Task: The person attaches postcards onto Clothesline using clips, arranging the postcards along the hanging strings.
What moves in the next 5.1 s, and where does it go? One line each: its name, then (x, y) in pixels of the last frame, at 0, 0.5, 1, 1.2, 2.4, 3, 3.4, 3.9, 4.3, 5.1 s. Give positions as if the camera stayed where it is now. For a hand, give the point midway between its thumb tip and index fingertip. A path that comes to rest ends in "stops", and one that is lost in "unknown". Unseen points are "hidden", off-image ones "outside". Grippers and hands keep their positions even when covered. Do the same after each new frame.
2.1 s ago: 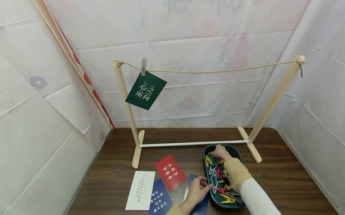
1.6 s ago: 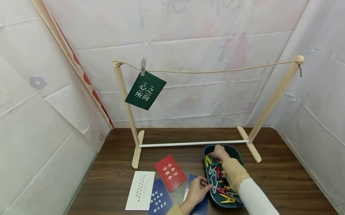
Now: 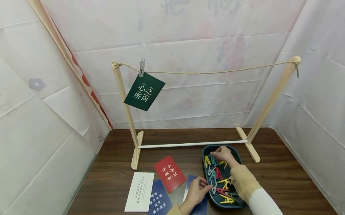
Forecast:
light blue clothes clip: (215, 152) (215, 151) (216, 152) (216, 154) (220, 164) (223, 167) (225, 167) (226, 166) (226, 167) (226, 161)
right hand: (209, 155) (209, 152) (209, 153) (210, 154) (217, 161) (220, 164) (224, 163) (225, 163) (227, 164) (225, 158)

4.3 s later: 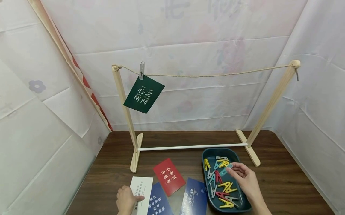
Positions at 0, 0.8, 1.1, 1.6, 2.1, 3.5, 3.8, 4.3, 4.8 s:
white postcard: (139, 196) (137, 193) (137, 193) (137, 192) (143, 186) (163, 164) (167, 158) (172, 149) (175, 139)
light blue clothes clip: (226, 170) (226, 165) (226, 160) (227, 153) (226, 145) (207, 127) (204, 122) (199, 112) (195, 105)
left hand: (130, 197) (124, 192) (123, 190) (126, 187) (132, 180) (151, 158) (155, 153) (160, 144) (163, 135)
right hand: (227, 167) (225, 162) (225, 158) (226, 151) (225, 143) (205, 126) (201, 120) (196, 111) (191, 103)

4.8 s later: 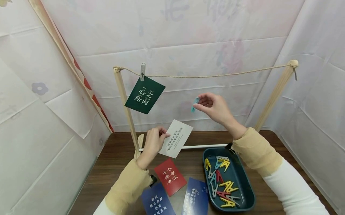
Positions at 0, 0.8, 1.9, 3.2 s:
white postcard: (176, 139) (176, 126) (176, 112) (177, 100)
light blue clothes clip: (195, 105) (188, 93) (181, 78) (176, 67)
left hand: (164, 135) (163, 122) (162, 108) (161, 95)
right hand: (191, 103) (184, 92) (177, 75) (171, 64)

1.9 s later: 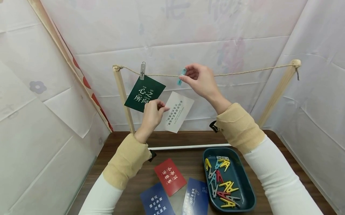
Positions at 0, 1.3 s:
white postcard: (177, 112) (177, 99)
light blue clothes clip: (182, 77) (176, 67)
left hand: (162, 108) (162, 95)
right hand: (177, 74) (172, 63)

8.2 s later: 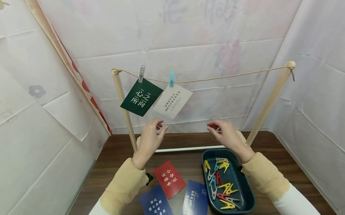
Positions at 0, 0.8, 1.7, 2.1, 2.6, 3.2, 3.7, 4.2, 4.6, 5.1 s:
left hand: (161, 124) (174, 146) (185, 163) (191, 171) (196, 178) (202, 184) (205, 189) stops
right hand: (203, 127) (204, 147) (212, 156) (215, 162) (217, 168) (219, 170) (221, 170) (221, 170) (221, 172) (220, 173)

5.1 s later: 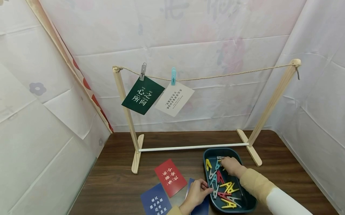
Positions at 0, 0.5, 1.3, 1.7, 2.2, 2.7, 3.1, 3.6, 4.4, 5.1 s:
yellow clothes clip: (224, 165) (223, 164) (223, 163) (223, 163) (225, 163) (226, 162) (228, 163) (231, 164) (237, 168) (239, 170)
left hand: (206, 190) (206, 190) (206, 190) (207, 190) (207, 190) (206, 190) (202, 187) (188, 182) (168, 187) (153, 193)
right hand: (221, 172) (220, 172) (219, 171) (218, 169) (218, 166) (221, 164) (223, 163) (227, 162) (235, 165) (236, 166)

